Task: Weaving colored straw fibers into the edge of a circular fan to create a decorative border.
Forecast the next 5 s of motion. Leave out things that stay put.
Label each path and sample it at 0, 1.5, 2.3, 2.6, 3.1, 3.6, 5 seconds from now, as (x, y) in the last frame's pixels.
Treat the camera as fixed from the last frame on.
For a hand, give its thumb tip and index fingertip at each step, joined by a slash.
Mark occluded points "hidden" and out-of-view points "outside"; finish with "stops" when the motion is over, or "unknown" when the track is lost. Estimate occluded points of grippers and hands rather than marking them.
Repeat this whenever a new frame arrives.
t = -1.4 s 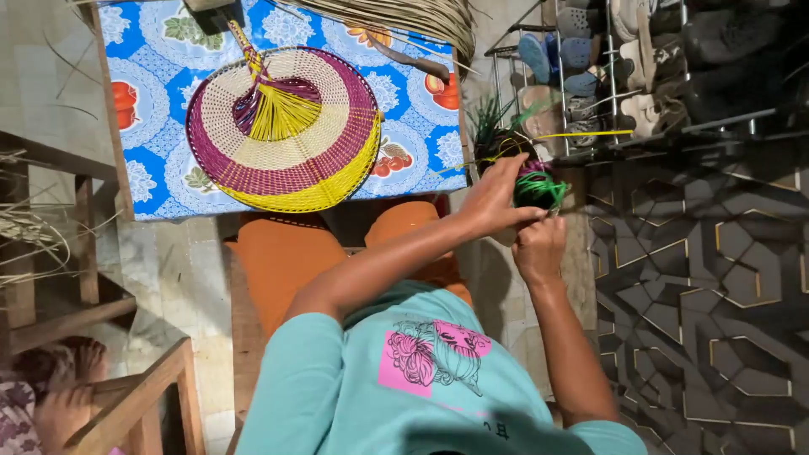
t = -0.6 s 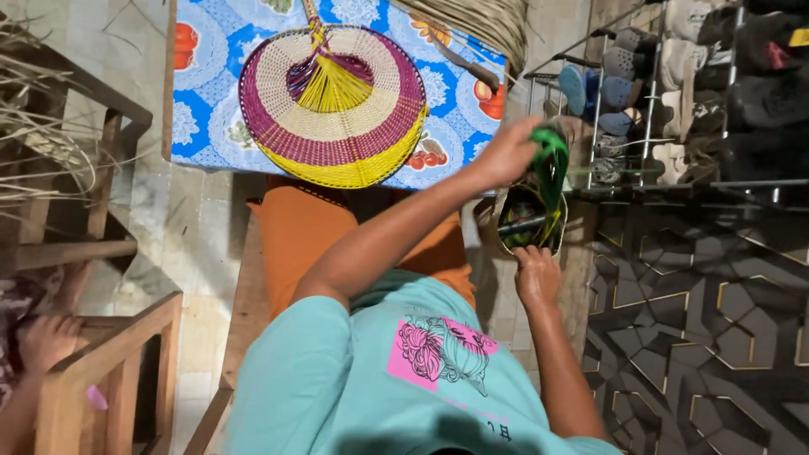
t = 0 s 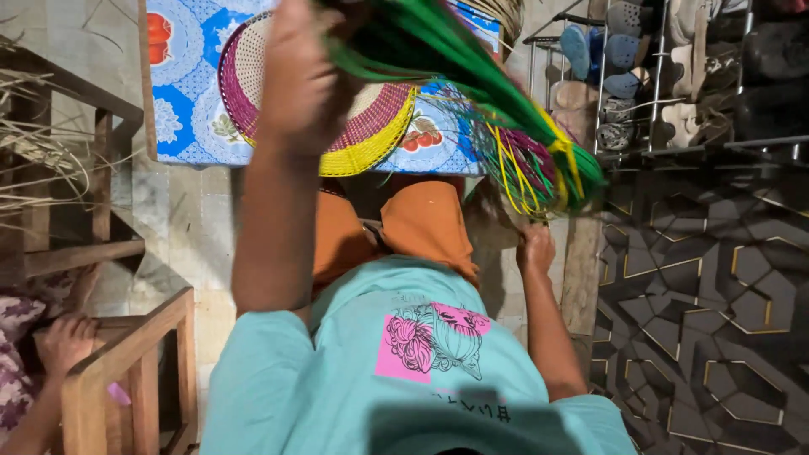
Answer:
bundle of green and purple straw: hidden (402, 236) (302, 232) (267, 210) (310, 164) (288, 174) (137, 263)
tan woven straw container: (503, 212) (488, 174) stops
left hand: (390, 46)/outside (260, 227)/(261, 221) (196, 214)/(177, 200) (247, 214)/(234, 173) (242, 226)/(246, 223) (226, 232)/(224, 217) (157, 242)/(166, 245)
right hand: (524, 235)/(515, 228) (482, 234)/(481, 233) (366, 233)/(351, 213) (355, 213)/(341, 195) (376, 182)/(392, 180) (386, 162)/(421, 173) unknown

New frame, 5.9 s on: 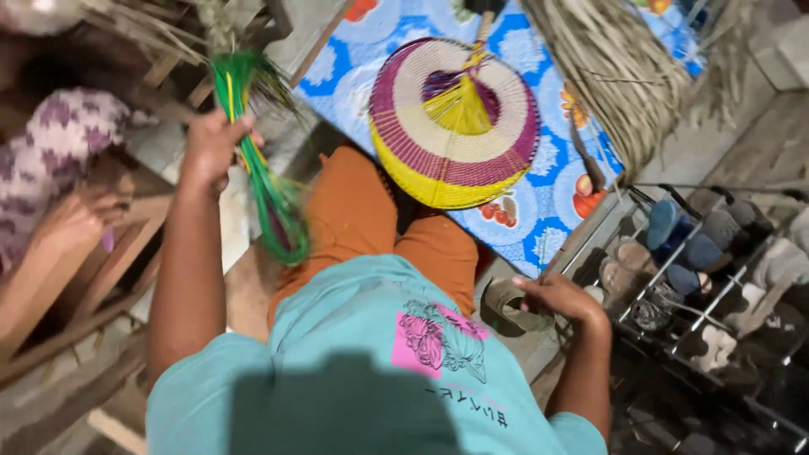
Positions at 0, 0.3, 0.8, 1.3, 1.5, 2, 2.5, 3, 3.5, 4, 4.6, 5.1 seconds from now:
bundle of green and purple straw: (240, 120) outside (568, 28) (605, 140) stops
single green straw strip: (554, 322) (522, 329) (520, 343) (523, 300) (524, 278) (444, 218) (432, 214) (439, 184) (363, 153) (397, 186) (444, 178) (490, 187)
left hand: (252, 122)/(250, 125) outside (600, 61)/(585, 76) (573, 86)/(554, 100) (580, 164)/(581, 183) (451, 208)/(448, 209) (433, 203)/(435, 206) (380, 188)/(387, 189) (79, 89)/(81, 117) (364, 108)/(381, 111) (447, 176)/(446, 183) (396, 157)/(395, 161)
right hand: (516, 281)/(524, 312) (510, 281)/(510, 309) (524, 302)/(516, 328) (571, 278)/(553, 295) (644, 223)/(597, 248) (466, 200)/(466, 190) (442, 202)/(445, 202) (513, 188)/(509, 189) (581, 231)/(573, 225) (530, 200)/(526, 198) (461, 167)/(452, 169) (624, 227)/(612, 229)

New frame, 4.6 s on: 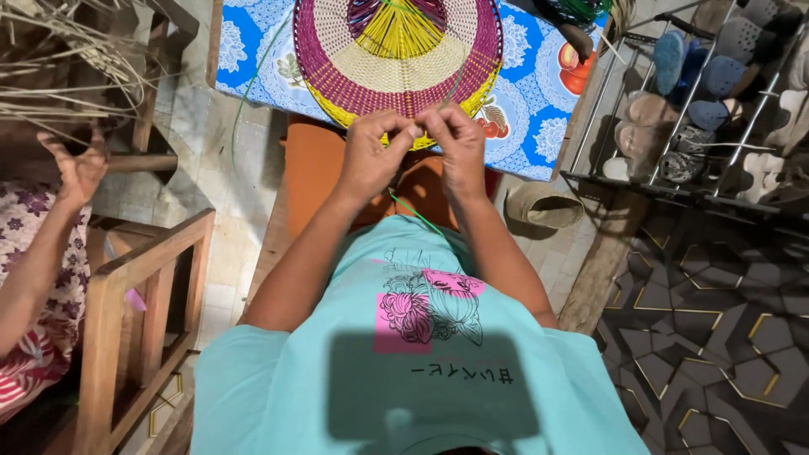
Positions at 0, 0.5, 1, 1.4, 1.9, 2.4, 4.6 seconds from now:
single green straw strip: (415, 130) (467, 119) (643, 140) (465, 142) (427, 158) (400, 161) hidden
left hand: (417, 128)/(419, 136) (357, 126)/(358, 130) (354, 131)/(353, 132) (449, 145)/(459, 140) (426, 158)/(419, 162) (375, 180)/(379, 187) unknown
right hand: (427, 111)/(419, 117) (630, 105)/(617, 113) (677, 125)/(676, 132) (466, 145)/(459, 152) (434, 160)/(428, 152) (474, 136)/(471, 126) (553, 113)/(553, 118)

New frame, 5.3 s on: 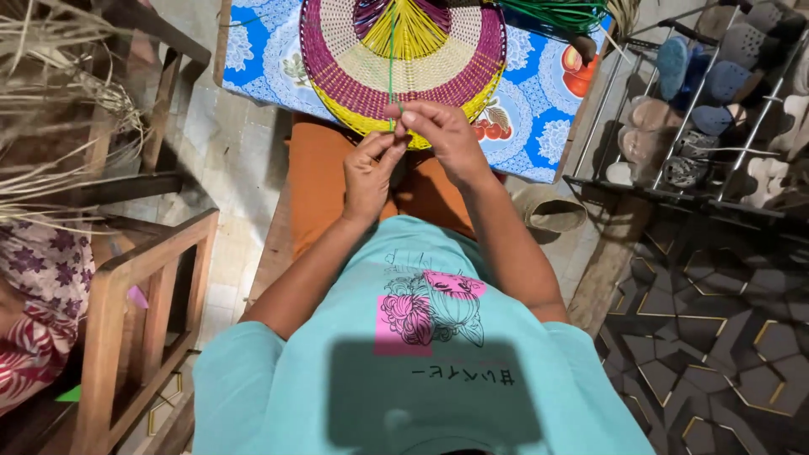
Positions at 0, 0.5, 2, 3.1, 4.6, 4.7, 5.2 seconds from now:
single green straw strip: (393, 111) (409, 144) (409, 107) (382, 130) (418, 157) (416, 155) (410, 144)
left hand: (407, 142)/(410, 138) (402, 161)/(403, 159) (389, 106)/(381, 117) (244, 125)/(231, 112) (424, 139)/(412, 143) (424, 139)/(409, 143) (416, 133)/(403, 132)
right hand: (403, 115)/(391, 106) (407, 156)/(414, 156) (428, 104)/(439, 112) (518, 123)/(525, 128) (421, 153)/(420, 153) (420, 154)/(418, 153) (414, 142)/(414, 137)

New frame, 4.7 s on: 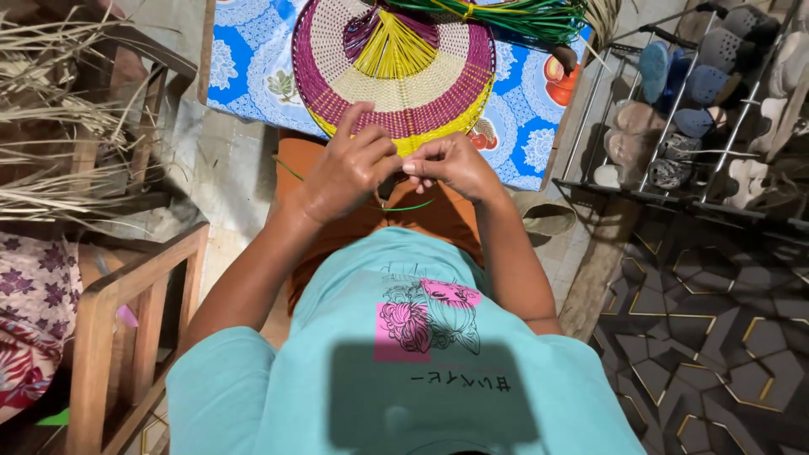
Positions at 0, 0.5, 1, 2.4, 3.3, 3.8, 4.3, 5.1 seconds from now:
bundle of green and purple straw: (480, 14) (480, 14) (480, 14) (480, 14) outside (465, 6) stops
single green straw strip: (402, 171) (396, 159) (400, 140) (399, 116) (436, 62) (382, 78) (392, 46) (375, 137)
round woven straw fan: (393, 73) (393, 73) (393, 73) (393, 73) (397, 75) (382, 98) stops
left hand: (409, 156)/(395, 160) (402, 149)/(389, 148) (402, 130)/(392, 130) (363, 109)/(363, 109) outside (367, 17)/(366, 22) outside (378, 136)/(375, 127)
right hand: (407, 169)/(405, 168) (401, 157)/(401, 152) (402, 140)/(402, 139) (417, 54)/(418, 52) outside (373, 83)/(379, 88) (392, 75)/(396, 82) (375, 139)/(379, 141)

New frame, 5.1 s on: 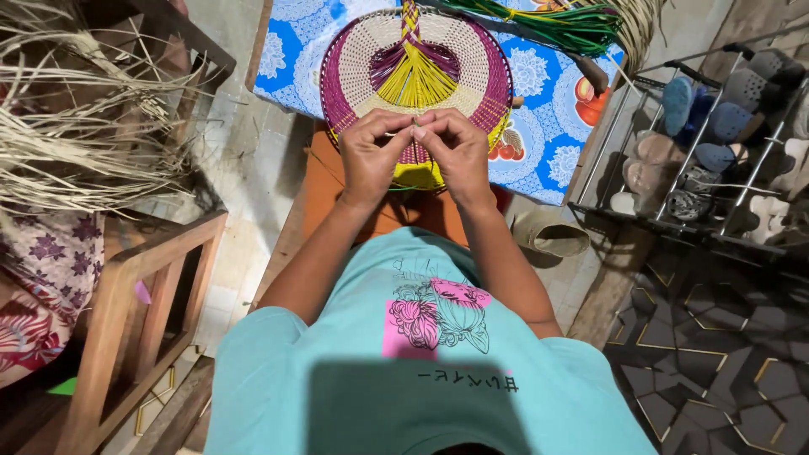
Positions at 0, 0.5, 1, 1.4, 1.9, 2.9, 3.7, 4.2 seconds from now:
single green straw strip: (413, 126) (417, 128) (419, 131) (425, 138) (426, 156) (436, 147) (432, 139) (429, 154)
left hand: (416, 127)/(415, 116) (418, 131)/(420, 121) (414, 132)/(424, 125) (419, 137)/(425, 138) (422, 145)/(424, 150) (436, 146)/(442, 145) (430, 139)/(436, 129) (430, 153)/(437, 149)
right hand: (414, 128)/(416, 131) (418, 132)/(421, 136) (420, 132)/(423, 139) (429, 132)/(427, 144) (429, 145)/(432, 143) (450, 129)/(440, 142) (434, 133)/(435, 121) (437, 136)/(436, 131)

